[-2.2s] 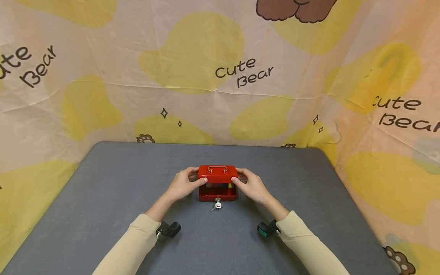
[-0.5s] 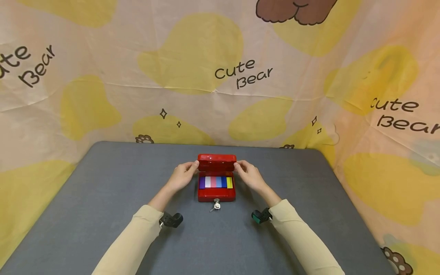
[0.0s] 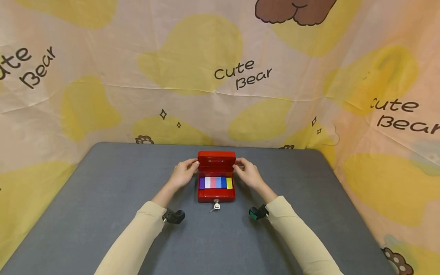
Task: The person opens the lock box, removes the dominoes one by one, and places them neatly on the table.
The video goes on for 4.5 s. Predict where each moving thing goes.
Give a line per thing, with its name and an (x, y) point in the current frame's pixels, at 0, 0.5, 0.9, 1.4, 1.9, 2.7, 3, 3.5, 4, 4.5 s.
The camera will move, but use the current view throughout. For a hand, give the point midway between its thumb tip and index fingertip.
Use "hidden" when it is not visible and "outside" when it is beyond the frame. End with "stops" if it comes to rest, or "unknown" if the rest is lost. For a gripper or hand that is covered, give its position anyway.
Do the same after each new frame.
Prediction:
left hand: (196, 161) (196, 161) (196, 161) (195, 161) (195, 161) (194, 164) (191, 168) (194, 183) (199, 188) (199, 188)
right hand: (231, 164) (231, 164) (231, 165) (230, 165) (230, 165) (232, 168) (233, 172) (228, 176) (220, 176) (210, 179)

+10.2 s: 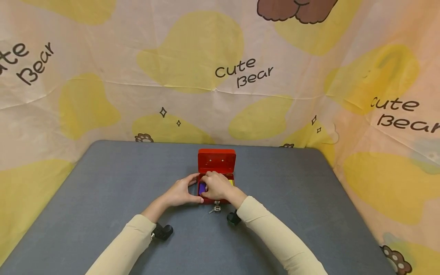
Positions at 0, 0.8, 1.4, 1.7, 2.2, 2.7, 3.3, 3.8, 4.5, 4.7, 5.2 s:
purple domino: (203, 186) (206, 185) (213, 183) (218, 181) (228, 179) (239, 178) (248, 177) stops
right hand: (199, 189) (202, 187) (209, 184) (214, 182) (225, 180) (236, 179) (244, 177) (246, 178) (246, 179) (246, 178) (243, 177)

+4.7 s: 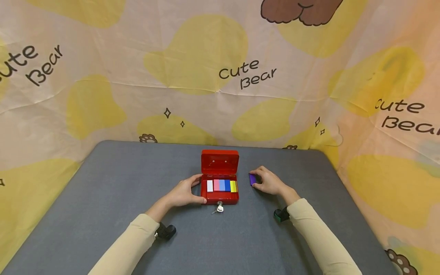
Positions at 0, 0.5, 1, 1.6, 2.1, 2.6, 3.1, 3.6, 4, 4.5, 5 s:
right hand: (249, 179) (246, 178) (239, 178) (227, 179) (218, 180) (212, 181) (209, 183) (206, 185) stops

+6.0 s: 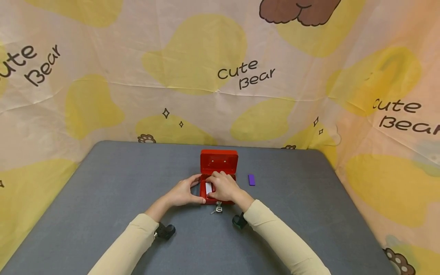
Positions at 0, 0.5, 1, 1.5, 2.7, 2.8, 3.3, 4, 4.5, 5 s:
white domino: (209, 187) (209, 187) (209, 187) (209, 186) (229, 180) (231, 179) (243, 176) (254, 175) (258, 177) (258, 178)
right hand: (204, 188) (204, 189) (204, 188) (204, 187) (224, 182) (227, 181) (239, 177) (249, 175) (254, 177) (254, 179)

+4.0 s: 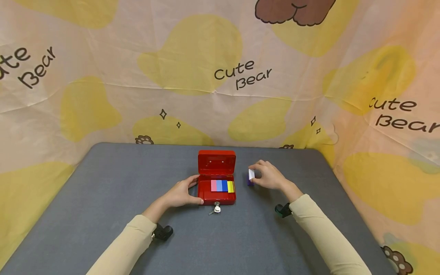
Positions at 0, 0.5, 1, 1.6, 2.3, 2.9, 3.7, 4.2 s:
right hand: (248, 175) (252, 177) (252, 179) (251, 180) (251, 178) (246, 176) (230, 182) (219, 184)

